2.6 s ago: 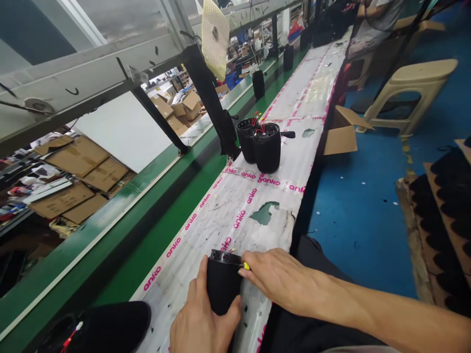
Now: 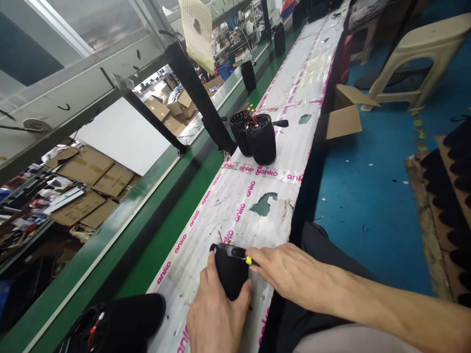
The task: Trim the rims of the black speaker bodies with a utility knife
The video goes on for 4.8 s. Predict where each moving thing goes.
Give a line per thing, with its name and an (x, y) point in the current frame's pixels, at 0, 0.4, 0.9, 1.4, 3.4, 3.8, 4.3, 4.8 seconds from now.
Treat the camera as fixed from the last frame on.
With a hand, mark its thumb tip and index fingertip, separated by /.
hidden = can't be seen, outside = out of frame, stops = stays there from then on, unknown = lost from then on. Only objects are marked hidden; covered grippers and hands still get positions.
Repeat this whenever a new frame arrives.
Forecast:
yellow and black utility knife: (250, 261) (252, 261) (248, 258) (253, 251) hidden (226, 259) (228, 262) (245, 270)
black cylindrical speaker body: (232, 277) (235, 278) (232, 274) (231, 279) (212, 272) (214, 269) (213, 273) (211, 283)
left hand: (238, 278)/(212, 254) (240, 278)/(213, 255) (237, 273)/(211, 255) (235, 272)/(209, 253) (216, 256)/(166, 257) (222, 253)/(171, 253) (221, 257)/(171, 254) (205, 256)/(171, 252)
right hand: (257, 271)/(251, 261) (258, 268)/(260, 266) (253, 265)/(255, 261) (253, 257)/(257, 259) unknown

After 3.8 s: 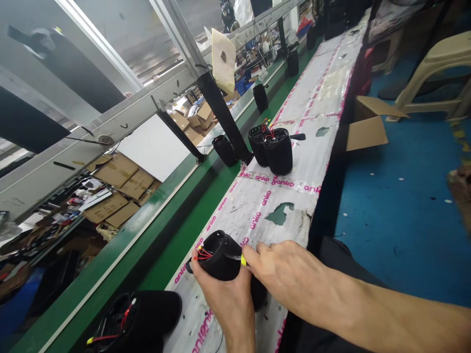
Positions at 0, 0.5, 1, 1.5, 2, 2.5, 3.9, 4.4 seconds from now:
yellow and black utility knife: (244, 261) (246, 264) (264, 273) (245, 270) (244, 267) (244, 269) (251, 273) (253, 272)
black cylindrical speaker body: (233, 270) (232, 273) (229, 284) (232, 287) (233, 284) (234, 284) (229, 286) (235, 301)
left hand: (240, 255)/(194, 250) (240, 259)/(194, 252) (224, 256)/(193, 250) (227, 262)/(194, 252) (230, 264)/(194, 254) (232, 264)/(194, 256) (223, 262)/(188, 263) (240, 272)/(207, 253)
right hand: (273, 267)/(258, 271) (258, 266)/(253, 266) (268, 279)/(260, 275) (252, 274)/(249, 274) (259, 270)/(250, 271) (258, 272)/(252, 273) (254, 281)/(257, 283) (259, 277)/(258, 275)

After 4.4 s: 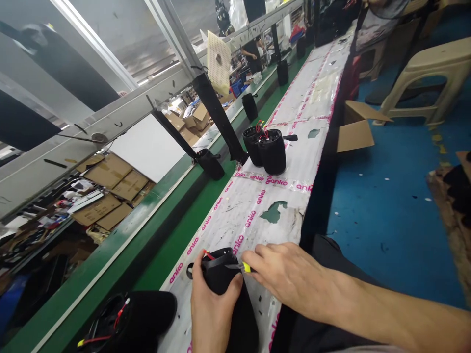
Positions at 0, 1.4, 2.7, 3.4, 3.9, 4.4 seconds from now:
yellow and black utility knife: (248, 268) (256, 258) (248, 263) (262, 269) (257, 259) (253, 250)
black cylindrical speaker body: (230, 297) (243, 302) (225, 270) (205, 269) (170, 274) (163, 279)
left hand: (235, 268)/(203, 251) (250, 268)/(229, 243) (198, 266)/(199, 252) (196, 266)/(170, 265) (170, 266)/(124, 278) (172, 270)/(162, 263)
right hand: (253, 272)/(253, 271) (259, 261)/(261, 259) (243, 299)/(238, 257) (255, 278)/(250, 264) unknown

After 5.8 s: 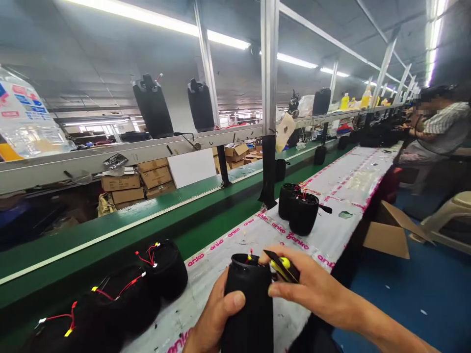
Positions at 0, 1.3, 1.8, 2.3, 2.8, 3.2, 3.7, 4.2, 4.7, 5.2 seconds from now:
yellow and black utility knife: (283, 267) (274, 291) (272, 292) (268, 292) (270, 294) (270, 294) (273, 292) (268, 289) stops
black cylindrical speaker body: (248, 306) (247, 316) (248, 311) (248, 317) (248, 320) (249, 322) (250, 326) (246, 320) (242, 324) (244, 325)
left hand: (242, 293)/(254, 264) (255, 290)/(246, 267) (259, 290)/(246, 268) (255, 290)/(248, 272) (259, 295)/(247, 270) (259, 293)/(246, 271) (262, 298)/(247, 272) (256, 294)/(243, 270) (254, 298)/(238, 267) (256, 300)/(234, 267)
right hand: (270, 289)/(267, 266) (272, 295)/(277, 294) (273, 299)/(277, 294) (266, 298)/(271, 294) (269, 301)/(275, 296) (267, 298)/(273, 292) (270, 298)/(275, 293) (264, 294)/(271, 291) (261, 295)/(269, 294) (265, 294)/(271, 291)

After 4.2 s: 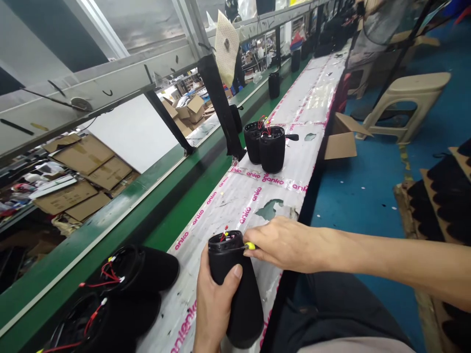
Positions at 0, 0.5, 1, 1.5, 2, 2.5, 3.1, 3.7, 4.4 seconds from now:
yellow and black utility knife: (251, 246) (248, 251) (250, 247) (257, 255) (253, 256) (253, 258) (257, 255) (253, 260) (246, 258)
black cylindrical speaker body: (236, 287) (234, 291) (237, 289) (239, 299) (239, 299) (236, 305) (241, 303) (232, 302) (232, 300)
left hand: (239, 261)/(223, 240) (239, 263)/(218, 239) (242, 262)/(215, 240) (231, 268)/(223, 243) (236, 265)/(230, 245) (239, 270)/(224, 245) (244, 269)/(219, 244) (235, 269)/(208, 243) (236, 267)/(207, 243)
right hand: (248, 254)/(255, 246) (246, 256)/(253, 249) (249, 252)/(254, 246) (252, 260)/(250, 252) (251, 263)/(258, 257) (251, 263)/(257, 259) (256, 260)/(262, 255) (250, 265)/(256, 260) (248, 260)/(252, 257)

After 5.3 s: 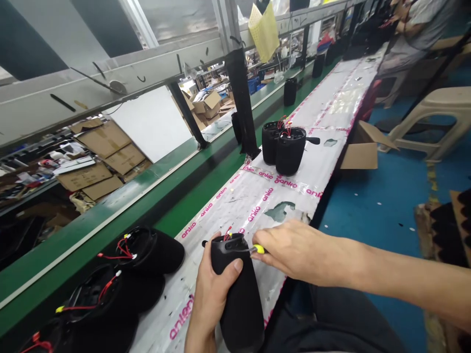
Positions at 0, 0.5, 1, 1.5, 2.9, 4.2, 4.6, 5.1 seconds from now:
yellow and black utility knife: (260, 249) (255, 255) (254, 255) (254, 254) (256, 252) (279, 241) (283, 238) (285, 240)
black cylindrical speaker body: (238, 291) (239, 295) (235, 292) (235, 292) (235, 293) (231, 280) (227, 265) (220, 242)
left hand: (239, 256)/(223, 236) (244, 261)/(219, 235) (241, 258)/(215, 236) (241, 258)/(215, 235) (240, 259)/(217, 236) (221, 252)/(215, 238) (207, 249)/(200, 235) (233, 231)/(189, 218)
right hand: (256, 256)/(265, 251) (256, 257)/(262, 255) (257, 254)/(258, 250) (259, 254)/(260, 250) (254, 256)/(261, 252) (262, 214)/(263, 224) (265, 211)/(265, 219) (268, 212)/(267, 220)

